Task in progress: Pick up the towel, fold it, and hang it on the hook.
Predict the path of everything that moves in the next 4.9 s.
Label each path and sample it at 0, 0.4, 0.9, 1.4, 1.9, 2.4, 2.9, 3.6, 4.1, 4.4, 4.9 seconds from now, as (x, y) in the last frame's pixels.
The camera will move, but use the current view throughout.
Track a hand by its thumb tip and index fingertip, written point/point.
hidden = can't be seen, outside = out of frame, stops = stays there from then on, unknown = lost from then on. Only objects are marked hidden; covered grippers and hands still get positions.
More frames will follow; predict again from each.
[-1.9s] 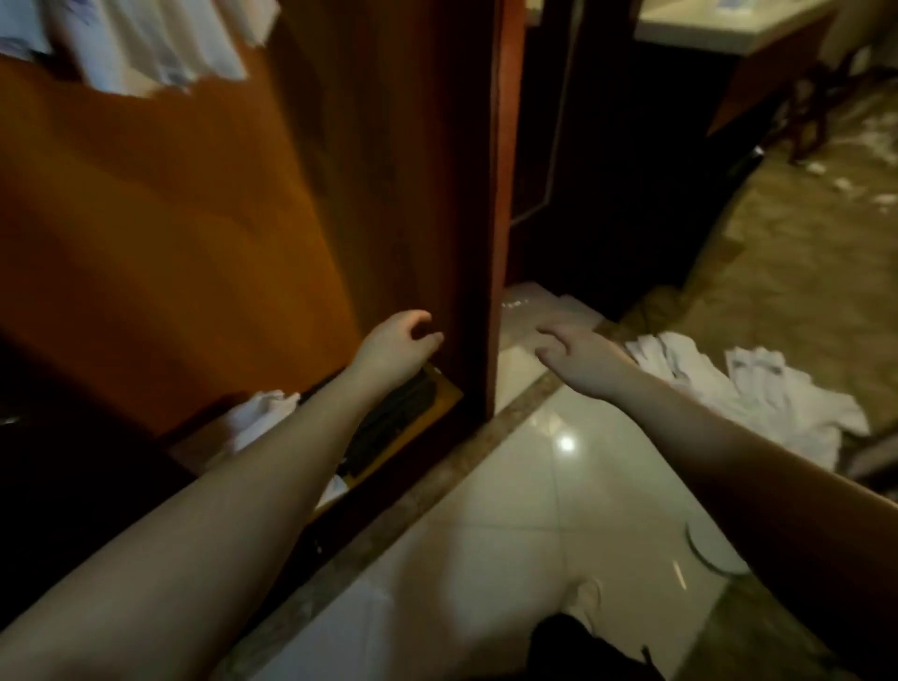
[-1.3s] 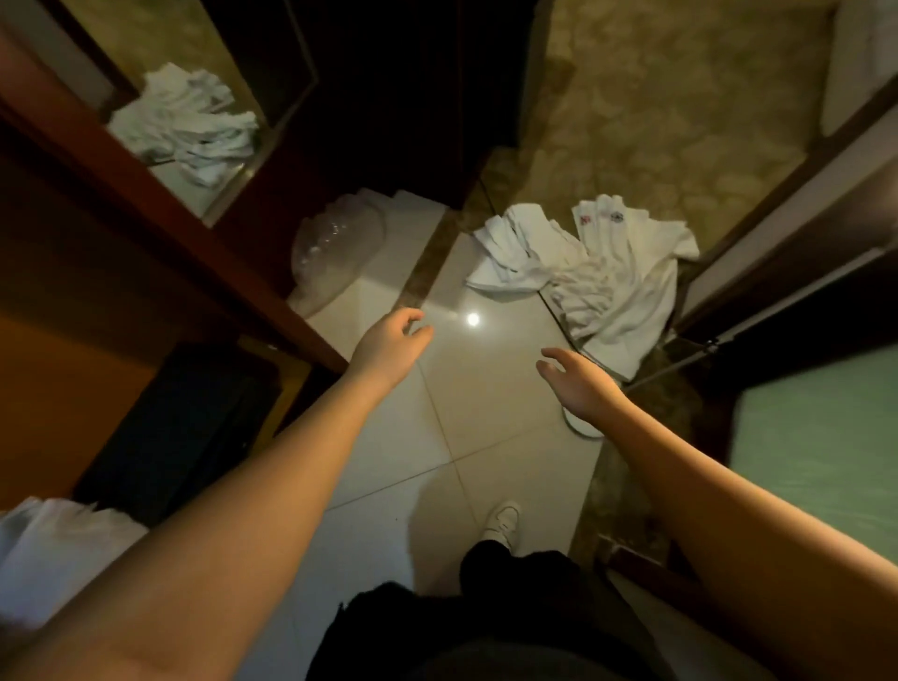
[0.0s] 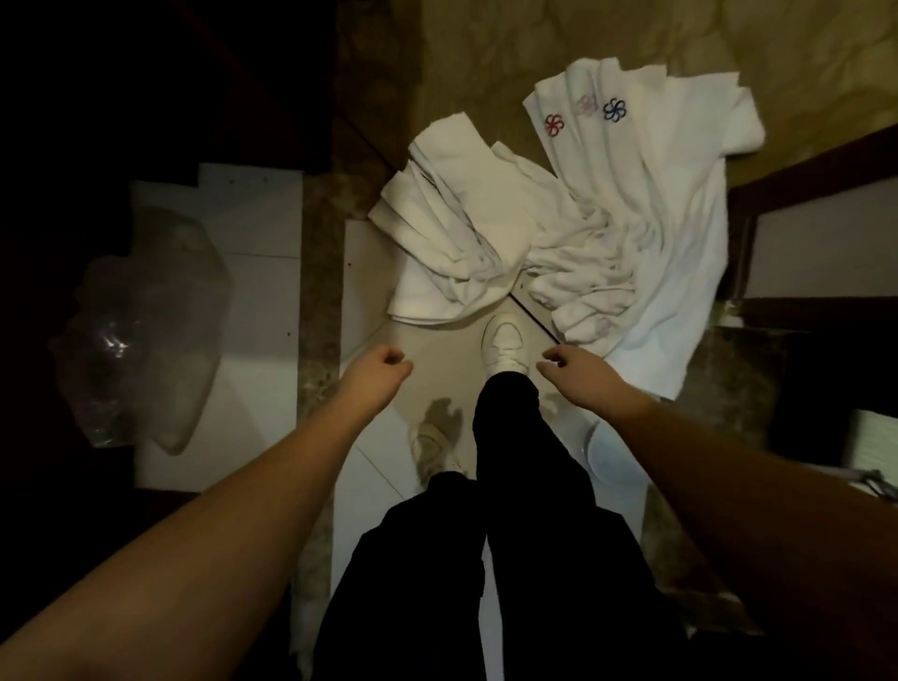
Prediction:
white towel with blue flower: (491, 232) (491, 232) (476, 284) (486, 294) (477, 309) hidden hidden hidden hidden hidden hidden
left hand: (410, 361)/(403, 356) (437, 316)/(436, 312) (434, 312)/(436, 315) (396, 270)/(405, 271) (209, 152)/(238, 124) unknown
right hand: (536, 363)/(544, 356) (481, 308)/(487, 317) (486, 302)/(487, 300) (580, 270)/(561, 271) (699, 205)/(680, 199) unknown

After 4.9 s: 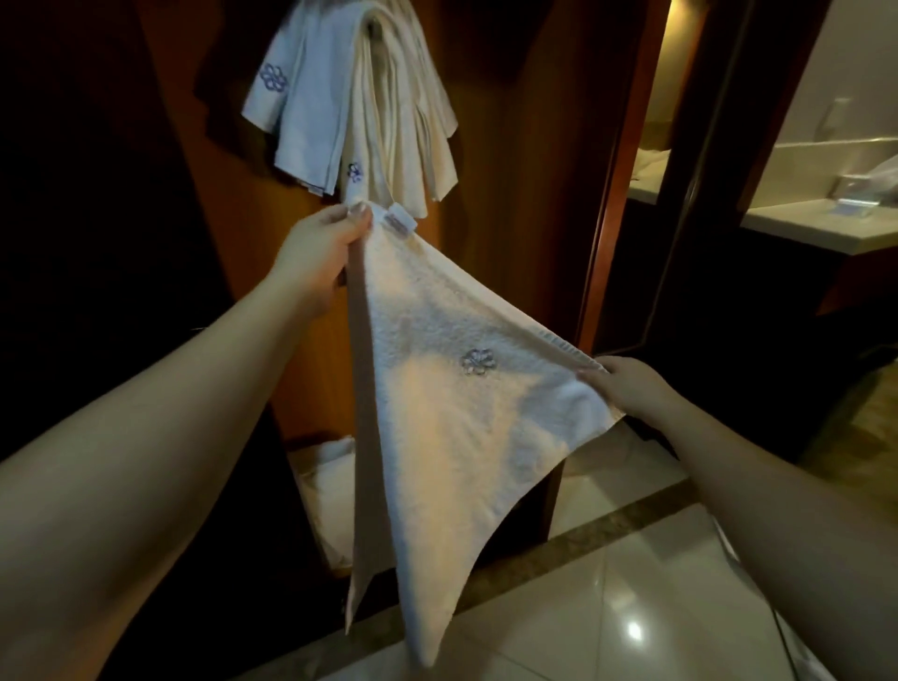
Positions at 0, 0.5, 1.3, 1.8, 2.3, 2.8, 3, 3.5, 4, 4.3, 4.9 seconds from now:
white towel with blue flower: (449, 414) (374, 454) (351, 531) (375, 501) (378, 501) (362, 476) (377, 447) (370, 463) (389, 484) (400, 469) (392, 498)
left hand: (369, 208)/(382, 216) (276, 287)/(295, 297) (350, 368)/(377, 372) (387, 370)/(407, 365) (369, 369)/(387, 366) (316, 350)/(327, 346) (314, 351)/(324, 347) (311, 347)/(321, 341) (314, 330)/(325, 325) (324, 337)/(335, 333) (331, 384)/(349, 376)
right hand: (574, 369)/(578, 380) (506, 359)/(495, 342) (363, 369)/(366, 373) (382, 345)/(390, 358) (418, 447)/(428, 442) (453, 390)/(469, 389) (464, 377)/(479, 373) (468, 357)/(459, 353) (494, 330)/(500, 363) (504, 326)/(520, 384) (485, 415)/(458, 409)

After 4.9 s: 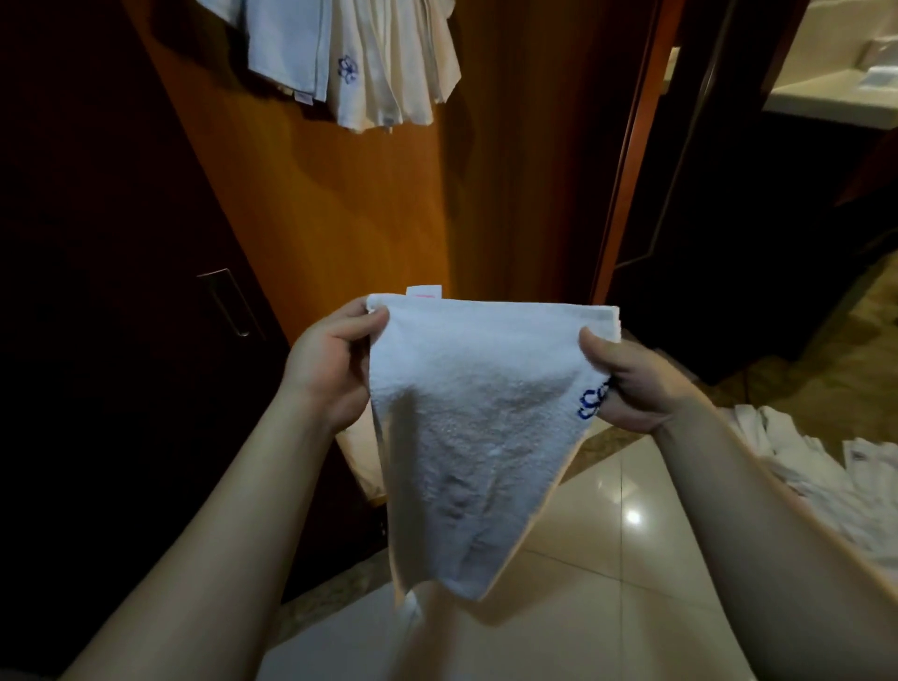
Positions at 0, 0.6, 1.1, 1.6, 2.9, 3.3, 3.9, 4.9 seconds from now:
white towel with blue flower: (477, 428) (488, 495) (474, 469) (467, 461) (506, 438) (519, 376) (473, 378) (477, 356)
left hand: (389, 315)/(411, 303) (406, 388)/(420, 383) (429, 415)/(447, 418) (461, 409)/(476, 402) (487, 393)/(494, 378) (505, 344)/(522, 341) (452, 237)/(454, 265) (441, 204)/(426, 221)
right hand: (572, 331)/(530, 329) (535, 367)/(508, 375) (512, 404)/(508, 416) (462, 407)/(449, 398) (548, 251)/(494, 276) (615, 196)/(516, 222) (484, 374)/(493, 336) (522, 318)/(532, 321)

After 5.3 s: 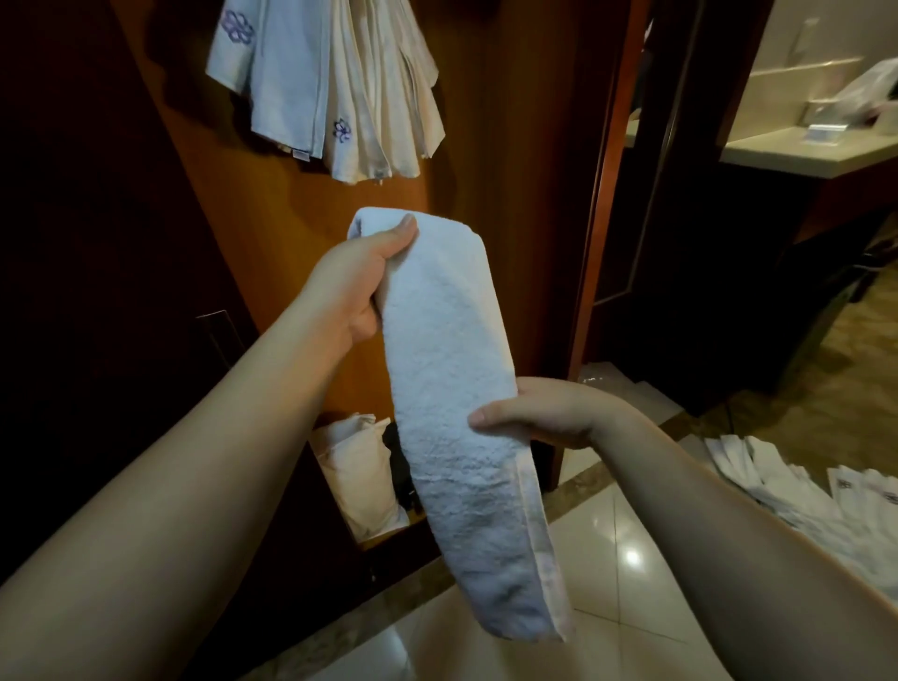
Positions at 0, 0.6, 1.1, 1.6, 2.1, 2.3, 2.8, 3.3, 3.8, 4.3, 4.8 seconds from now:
white towel with blue flower: (456, 393) (454, 418) (457, 229) (468, 19) (504, 31) (479, 59) (387, 21) outside outside outside outside
left hand: (422, 226)/(405, 236) (434, 267)/(439, 286) (357, 206)/(397, 233) (459, 140)/(478, 152) (419, 68)/(440, 104) (394, 98)/(406, 100) (317, 21)/(330, 24) outside outside outside outside/(280, 10)
right hand: (471, 421)/(449, 407) (462, 369)/(430, 380) (529, 139)/(467, 162) outside (526, 3)/(502, 81) (509, 33)/(501, 110) (445, 37)/(426, 55) outside outside outside outside

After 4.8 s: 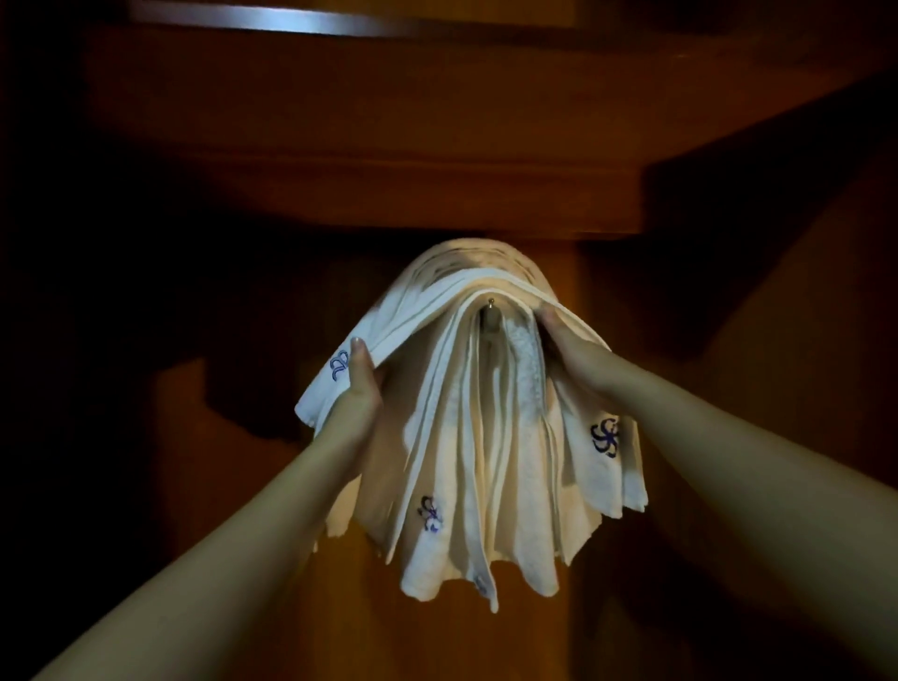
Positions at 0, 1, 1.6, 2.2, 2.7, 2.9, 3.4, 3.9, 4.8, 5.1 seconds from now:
white towel with blue flower: (477, 288) (484, 324) (417, 498) stops
left hand: (364, 338)/(392, 355) (416, 366)/(453, 402) (417, 659)/(416, 623) outside unknown
right hand: (540, 296)/(519, 312) (514, 397)/(518, 398) (625, 628)/(609, 652) unknown

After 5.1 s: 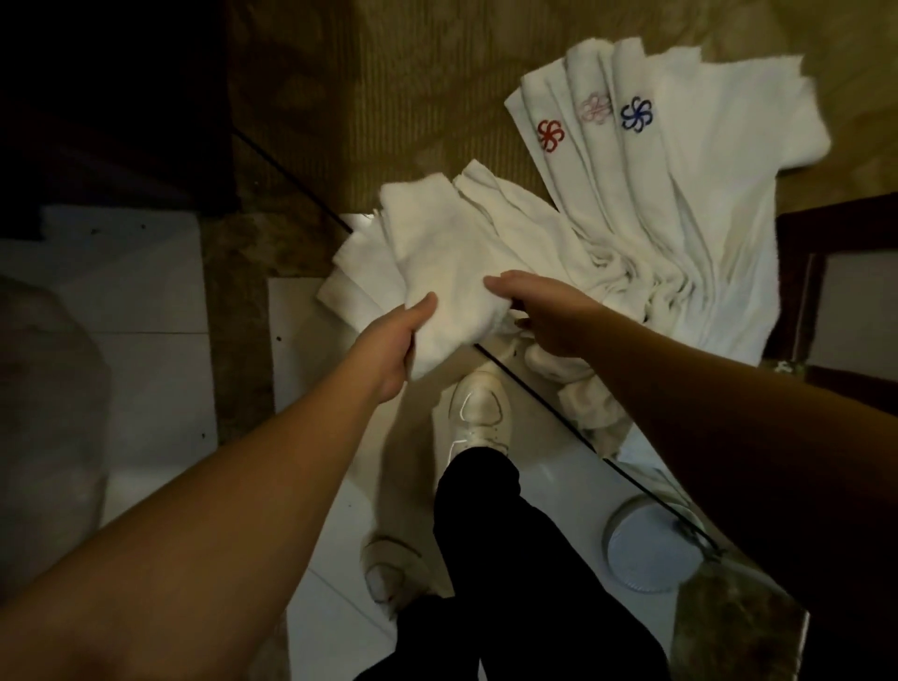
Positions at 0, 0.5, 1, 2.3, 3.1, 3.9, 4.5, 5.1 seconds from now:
white towel with red flower: (446, 274) (416, 432) hidden hidden hidden hidden hidden hidden
left hand: (435, 297)/(445, 302) (314, 514)/(373, 445) unknown
right hand: (482, 280)/(480, 285) (502, 298)/(416, 336) unknown

